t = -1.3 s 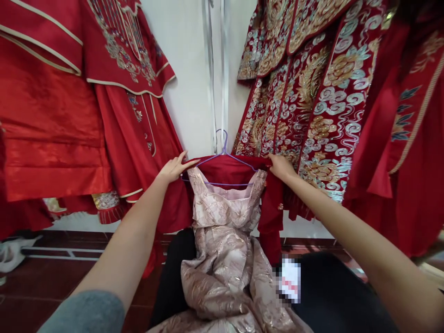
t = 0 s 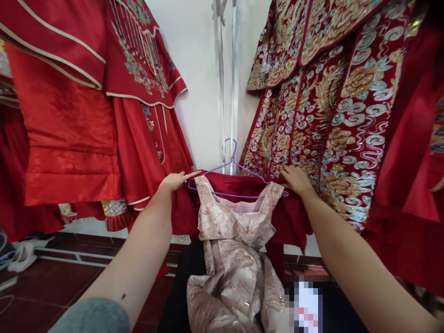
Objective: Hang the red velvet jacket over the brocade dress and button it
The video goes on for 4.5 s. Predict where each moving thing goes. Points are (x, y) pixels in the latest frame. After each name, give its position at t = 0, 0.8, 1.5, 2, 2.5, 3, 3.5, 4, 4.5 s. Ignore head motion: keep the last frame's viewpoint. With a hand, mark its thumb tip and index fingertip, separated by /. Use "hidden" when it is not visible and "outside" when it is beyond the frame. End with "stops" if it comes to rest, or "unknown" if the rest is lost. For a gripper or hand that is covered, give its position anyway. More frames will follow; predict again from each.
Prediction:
red velvet jacket: (237, 187) (181, 212) (190, 271) stops
pink brocade dress: (234, 261) (234, 261) (236, 274) (235, 266) (233, 276) (238, 292) (235, 298) (235, 289) (236, 285)
left hand: (184, 179)/(197, 170) (178, 190)/(173, 186) (210, 215)/(204, 212) (203, 186)/(199, 184) (184, 196)/(181, 196) (207, 202)/(204, 201) (217, 211)/(215, 212) (212, 210)/(211, 210) (216, 212)/(214, 212)
right hand: (281, 181)/(280, 174) (287, 176)/(288, 175) (268, 170)/(267, 169) (281, 182)/(277, 179) (278, 184)/(279, 183) (288, 218)/(288, 218) (296, 206)/(299, 205) (294, 193)/(297, 192) (260, 174)/(262, 172)

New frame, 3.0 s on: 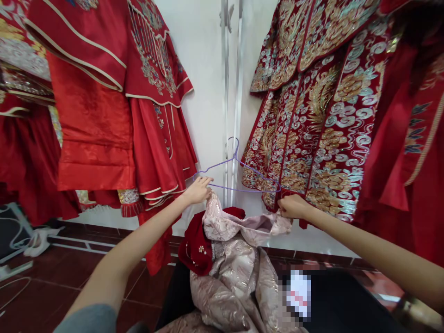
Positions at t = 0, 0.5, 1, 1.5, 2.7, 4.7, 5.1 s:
pink brocade dress: (237, 270) (235, 276) (234, 268) (235, 263) (234, 255) (238, 259) (236, 254)
left hand: (211, 193)/(209, 193) (220, 202)/(218, 203) (216, 201)/(215, 202) (219, 203)/(217, 203) (181, 184)/(182, 184) unknown
right hand: (284, 209)/(284, 210) (291, 198)/(294, 197) (290, 186)/(293, 186) (259, 169)/(261, 168) (269, 180)/(268, 179) (271, 184)/(265, 180) (273, 179)/(267, 176)

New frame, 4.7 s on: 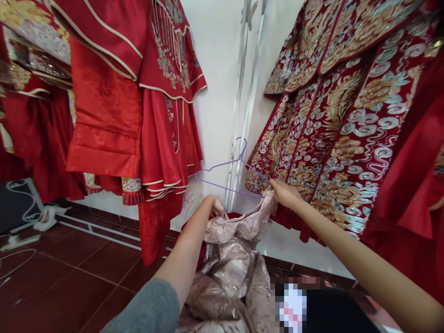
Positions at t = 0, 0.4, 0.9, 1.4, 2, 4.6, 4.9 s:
red velvet jacket: (202, 254) (202, 254) (202, 254) (202, 254) (202, 254) (192, 227) (192, 226)
pink brocade dress: (232, 264) (231, 257) (229, 260) (228, 258) (227, 259) (230, 251) (230, 251)
right hand: (276, 191)/(269, 186) (279, 185)/(272, 182) stops

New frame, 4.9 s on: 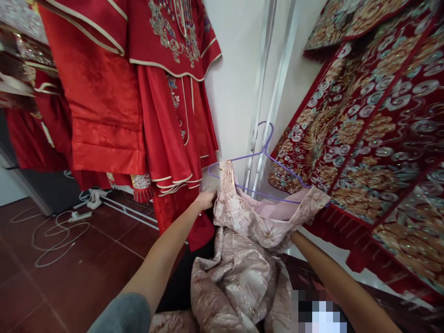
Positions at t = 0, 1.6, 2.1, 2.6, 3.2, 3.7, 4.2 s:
red velvet jacket: (201, 229) (295, 213) (245, 211) (200, 209) (199, 211) stops
pink brocade dress: (246, 261) (233, 251) (229, 257) (231, 266) (234, 263) stops
left hand: (216, 203)/(219, 198) (215, 161)/(218, 161) unknown

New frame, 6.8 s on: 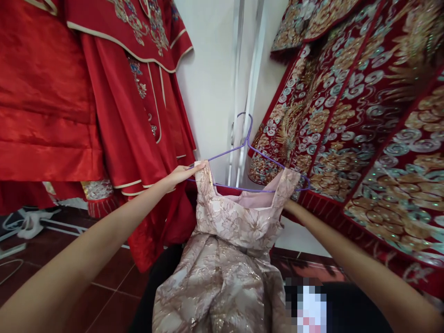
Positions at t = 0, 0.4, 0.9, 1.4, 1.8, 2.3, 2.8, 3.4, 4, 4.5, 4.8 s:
red velvet jacket: (232, 191) (246, 184) (246, 174) (242, 179) (251, 208) (250, 213) (244, 218) (238, 203) (235, 204) (237, 193) (238, 200)
pink brocade dress: (230, 259) (233, 266) (208, 294) stops
left hand: (204, 167)/(200, 175) (207, 167)/(205, 166) (189, 153)/(195, 148) (194, 178)/(194, 173) (229, 188)/(230, 184) (221, 195)/(221, 187) (223, 185)/(220, 178) (229, 193)/(226, 190) (226, 195)/(224, 191) (228, 195)/(229, 189) (229, 190)/(231, 185)

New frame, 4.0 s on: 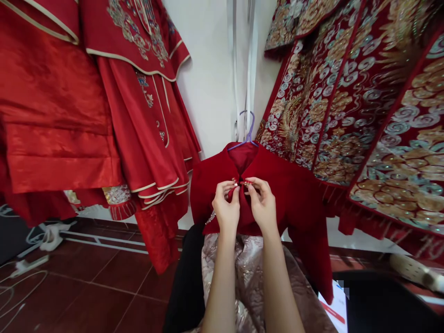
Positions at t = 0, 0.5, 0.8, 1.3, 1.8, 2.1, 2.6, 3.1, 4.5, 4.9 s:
red velvet jacket: (246, 194) (247, 184) (249, 191) stops
left hand: (237, 187)/(235, 183) (239, 187)/(239, 181) (239, 183)/(240, 177) (241, 182)/(242, 180) (242, 183)/(242, 182) (243, 183)/(243, 182) (242, 182)/(245, 182) (238, 197)/(241, 191) (226, 203)/(224, 196) (224, 201)/(222, 194)
right hand: (250, 185)/(247, 180) (248, 182)/(244, 179) (248, 179)/(243, 174) (248, 178)/(244, 172) (246, 179)/(245, 174) (246, 180)/(251, 168) (245, 181)/(250, 168) (243, 210)/(248, 204) (227, 206)/(230, 202) (233, 204)/(233, 200)

